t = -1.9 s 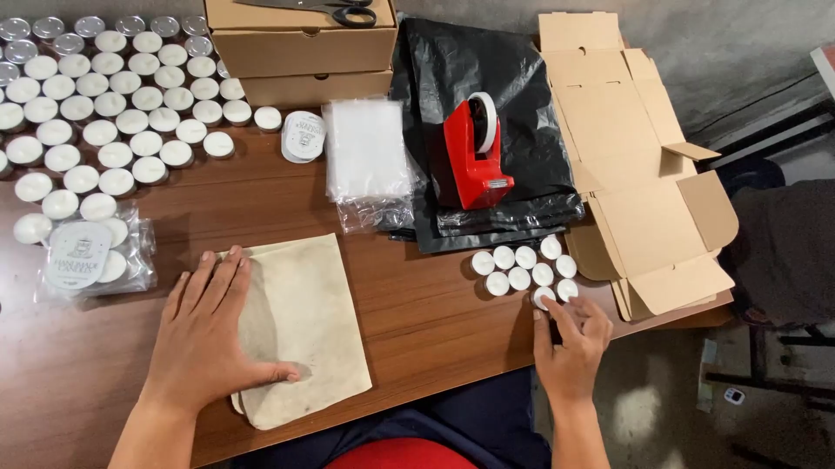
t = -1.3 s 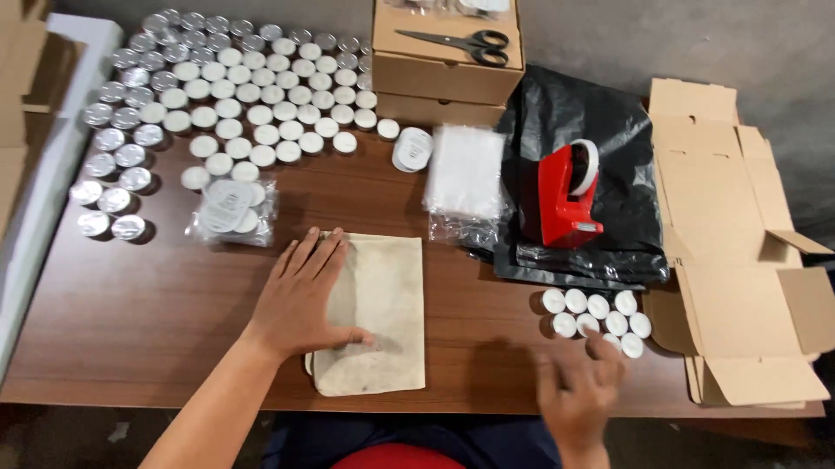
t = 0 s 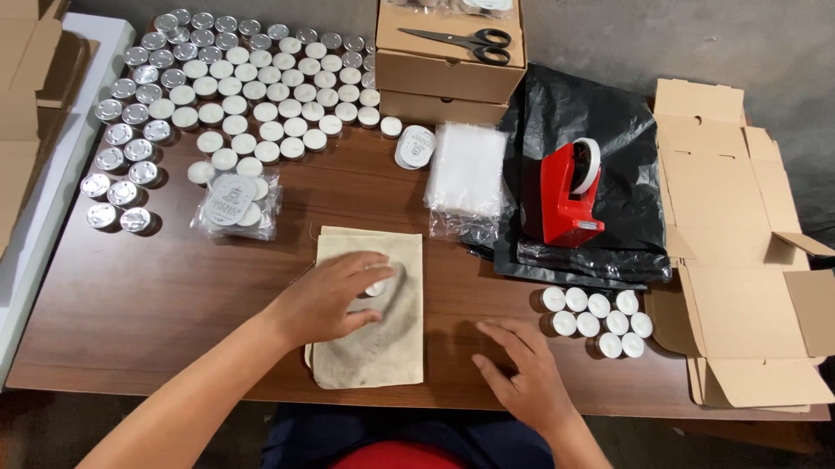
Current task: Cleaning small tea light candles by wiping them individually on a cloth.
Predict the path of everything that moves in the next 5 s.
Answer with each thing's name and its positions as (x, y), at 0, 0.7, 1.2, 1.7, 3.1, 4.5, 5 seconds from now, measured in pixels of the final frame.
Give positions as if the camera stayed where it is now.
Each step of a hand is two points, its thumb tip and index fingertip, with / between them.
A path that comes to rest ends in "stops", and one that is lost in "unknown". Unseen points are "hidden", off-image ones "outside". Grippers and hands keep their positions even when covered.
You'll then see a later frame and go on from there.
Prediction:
white tea light candle in metal cup: (374, 285) (370, 300) (369, 289) (364, 299) (369, 278) (374, 273) (364, 311)
left hand: (377, 321)/(394, 273) (377, 237)/(376, 234) (377, 239)/(376, 234) (373, 239)/(374, 235) (371, 236)/(371, 240) (373, 244)/(371, 241) (372, 244)/(368, 243)
right hand: (479, 356)/(478, 326) (367, 317)/(369, 292) (367, 308)/(364, 284) (358, 315)/(371, 299) (368, 299)/(365, 277) (368, 290)/(372, 269) (360, 336)/(359, 308)

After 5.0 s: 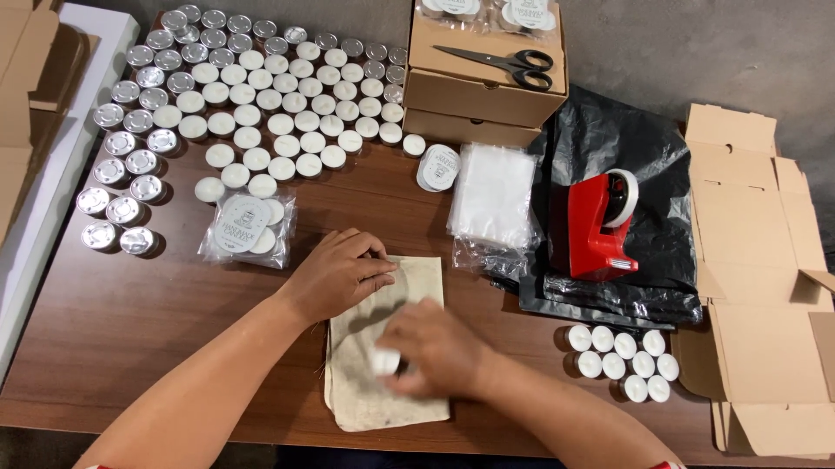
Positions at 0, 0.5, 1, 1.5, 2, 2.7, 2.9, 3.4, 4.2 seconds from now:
white tea light candle in metal cup: (386, 361) (377, 388) (390, 332) (402, 297) (386, 339) (399, 307) (378, 377) (381, 378) (376, 386)
right hand: (377, 380)/(376, 348) (369, 407)/(372, 379) (377, 346)/(385, 333) (393, 311)/(399, 285) (375, 356)/(379, 324) (385, 319)/(393, 298) (367, 393)/(374, 365) (371, 399)/(377, 371) (369, 406)/(370, 376)

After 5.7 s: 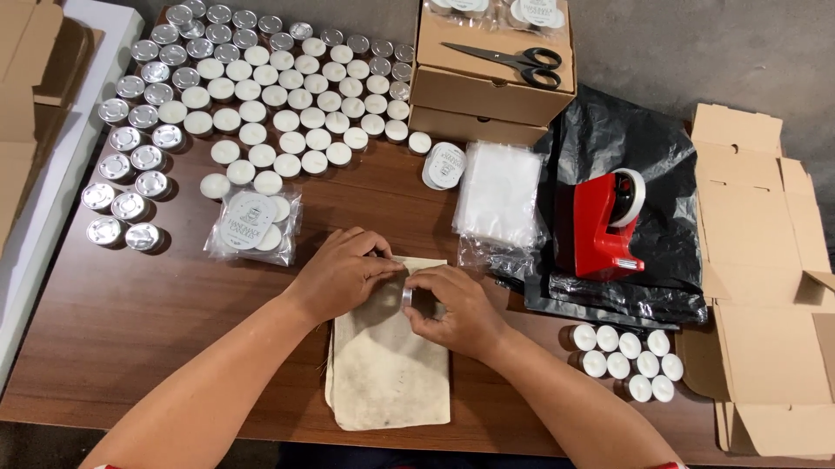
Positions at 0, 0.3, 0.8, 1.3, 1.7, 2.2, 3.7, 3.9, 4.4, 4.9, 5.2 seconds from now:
white tea light candle in metal cup: (408, 297) (405, 299) (394, 325) (398, 304) (395, 313) (393, 333) (386, 331) (385, 329) (384, 331) (383, 363) (379, 337)
right hand: (407, 307)/(403, 283) (404, 307)/(397, 287) (388, 340)/(386, 313) (390, 316)/(392, 288) (391, 322)/(390, 297) (388, 346)/(386, 320) (378, 342)/(374, 305) (378, 335)/(374, 318) (373, 343)/(371, 312) (377, 382)/(375, 350) (371, 349)/(367, 323)

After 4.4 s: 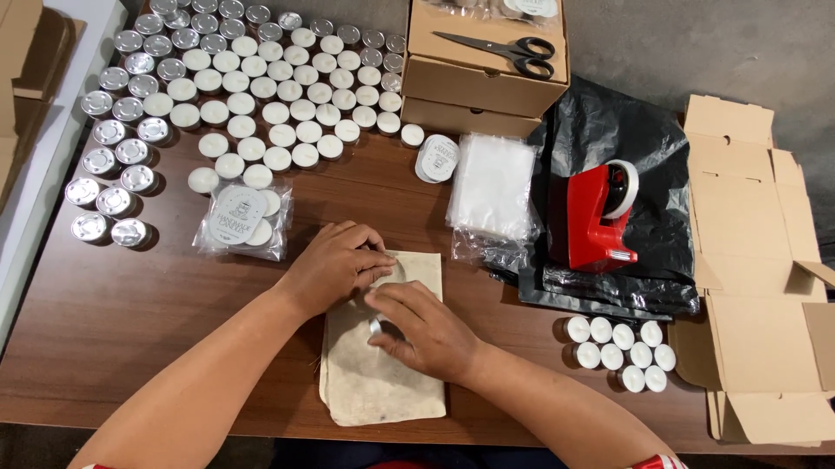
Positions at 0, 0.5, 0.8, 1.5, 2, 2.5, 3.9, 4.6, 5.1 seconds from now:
white tea light candle in metal cup: (377, 326) (377, 358) (372, 331) (372, 335) (385, 336) (384, 322) (378, 326) (379, 334) (379, 356)
right hand: (366, 338)/(364, 307) (371, 376)/(369, 344) (364, 343)/(360, 318) (369, 344)/(360, 323) (383, 349)/(383, 325) (376, 338)/(377, 310) (375, 337)/(371, 317) (375, 344)/(368, 324) (373, 376)/(369, 338)

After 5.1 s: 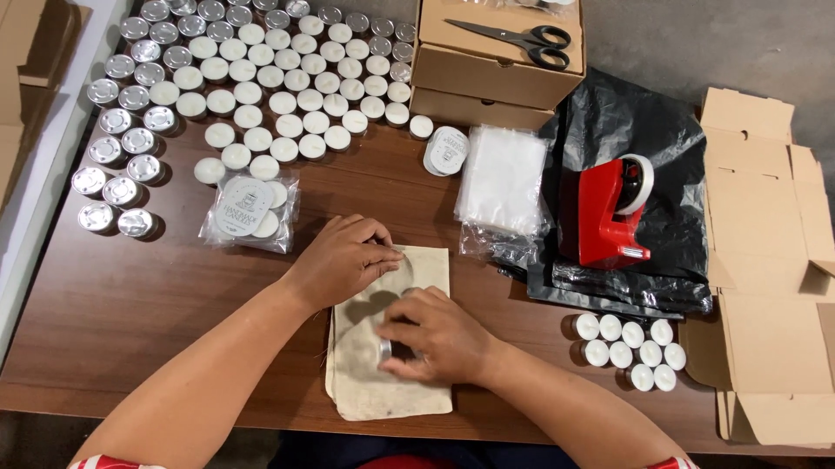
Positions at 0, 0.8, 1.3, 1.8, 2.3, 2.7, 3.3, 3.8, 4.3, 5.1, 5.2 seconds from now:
white tea light candle in metal cup: (386, 350) (390, 361) (398, 321) (404, 311) (399, 311) (390, 367) (385, 362) (395, 302) (396, 316) (385, 364) (397, 317)
right hand: (380, 371)/(376, 333) (371, 367)/(376, 353) (386, 348)/(384, 315) (394, 332)/(398, 296) (394, 319)/(387, 303) (387, 390)/(385, 357) (380, 384)/(381, 356) (389, 319)/(391, 287) (389, 338)/(384, 303) (382, 375)/(374, 356) (393, 328)/(386, 306)

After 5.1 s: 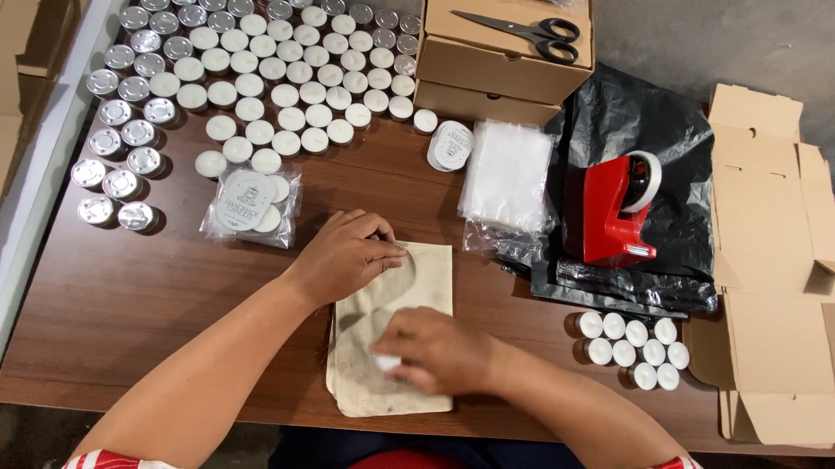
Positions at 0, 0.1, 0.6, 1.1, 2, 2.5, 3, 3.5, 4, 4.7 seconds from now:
white tea light candle in metal cup: (388, 361) (399, 314) (392, 333) (390, 334) (401, 293) (396, 293) (397, 308) (391, 322) (396, 296) (394, 318)
right hand: (384, 371)/(376, 352) (396, 324)/(389, 303) (388, 340)/(376, 318) (387, 347)/(382, 320) (396, 306)/(396, 281) (394, 304)/(392, 281) (389, 324)/(394, 293) (384, 335)/(387, 309) (386, 310)/(388, 284) (385, 336)/(386, 306)

